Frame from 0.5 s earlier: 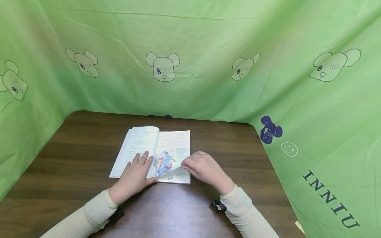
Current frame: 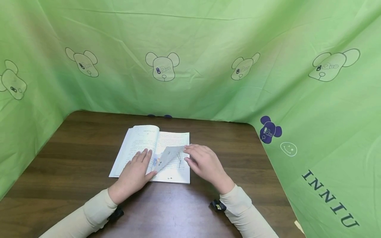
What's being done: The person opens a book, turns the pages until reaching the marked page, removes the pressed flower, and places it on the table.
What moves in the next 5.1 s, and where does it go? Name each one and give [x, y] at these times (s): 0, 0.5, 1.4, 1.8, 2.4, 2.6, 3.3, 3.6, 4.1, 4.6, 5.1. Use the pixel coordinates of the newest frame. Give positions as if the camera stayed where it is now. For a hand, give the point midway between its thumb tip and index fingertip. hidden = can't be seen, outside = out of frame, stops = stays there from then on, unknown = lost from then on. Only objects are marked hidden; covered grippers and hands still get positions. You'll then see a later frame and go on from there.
pressed orange flower sprig: hidden [177, 150] [177, 150] [177, 150] [177, 150] [177, 150] [177, 150] [177, 150] [177, 150] [172, 152] [167, 155]
right hand: [194, 155] [191, 165] [189, 176] [190, 176] [192, 174] [192, 173] [194, 158] [195, 157] [192, 162] stops

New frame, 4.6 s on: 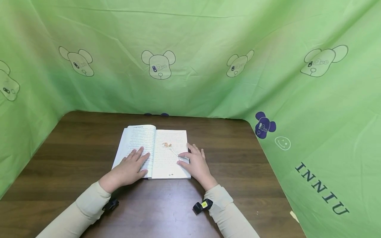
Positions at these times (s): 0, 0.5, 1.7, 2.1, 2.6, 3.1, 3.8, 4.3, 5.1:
pressed orange flower sprig: [170, 149] [165, 153] [164, 161] [164, 158] [169, 151] [183, 144] [198, 141] [202, 144] [201, 146]
right hand: [188, 159] [188, 160] [189, 159] [191, 156] [197, 150] [210, 145] [224, 145] [227, 147] [226, 150]

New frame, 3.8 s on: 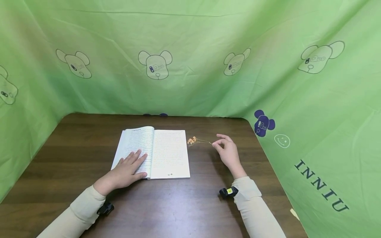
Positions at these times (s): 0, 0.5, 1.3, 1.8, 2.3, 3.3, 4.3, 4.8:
right hand: [223, 144] [226, 146] [226, 149] [226, 149] [226, 149] [220, 141] [196, 153] [190, 160]

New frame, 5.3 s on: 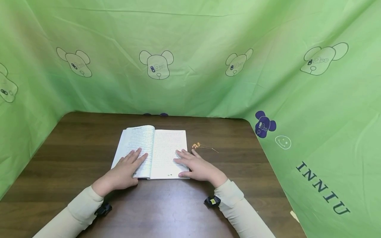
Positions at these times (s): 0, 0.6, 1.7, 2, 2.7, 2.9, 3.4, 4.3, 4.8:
yellow-covered paperback book: [152, 153] [152, 153] [155, 151] [156, 151] [157, 150] [156, 151] [158, 150] [162, 150] [166, 151]
left hand: [152, 166] [145, 166] [151, 165] [153, 166] [143, 146] [141, 145] [141, 141] [155, 148] [161, 148]

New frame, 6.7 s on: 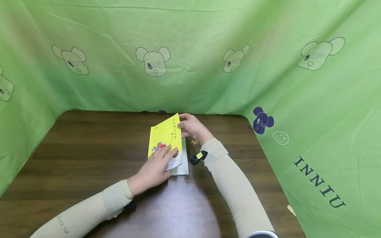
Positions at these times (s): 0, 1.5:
left hand: [184, 159] [183, 171]
right hand: [187, 120] [195, 128]

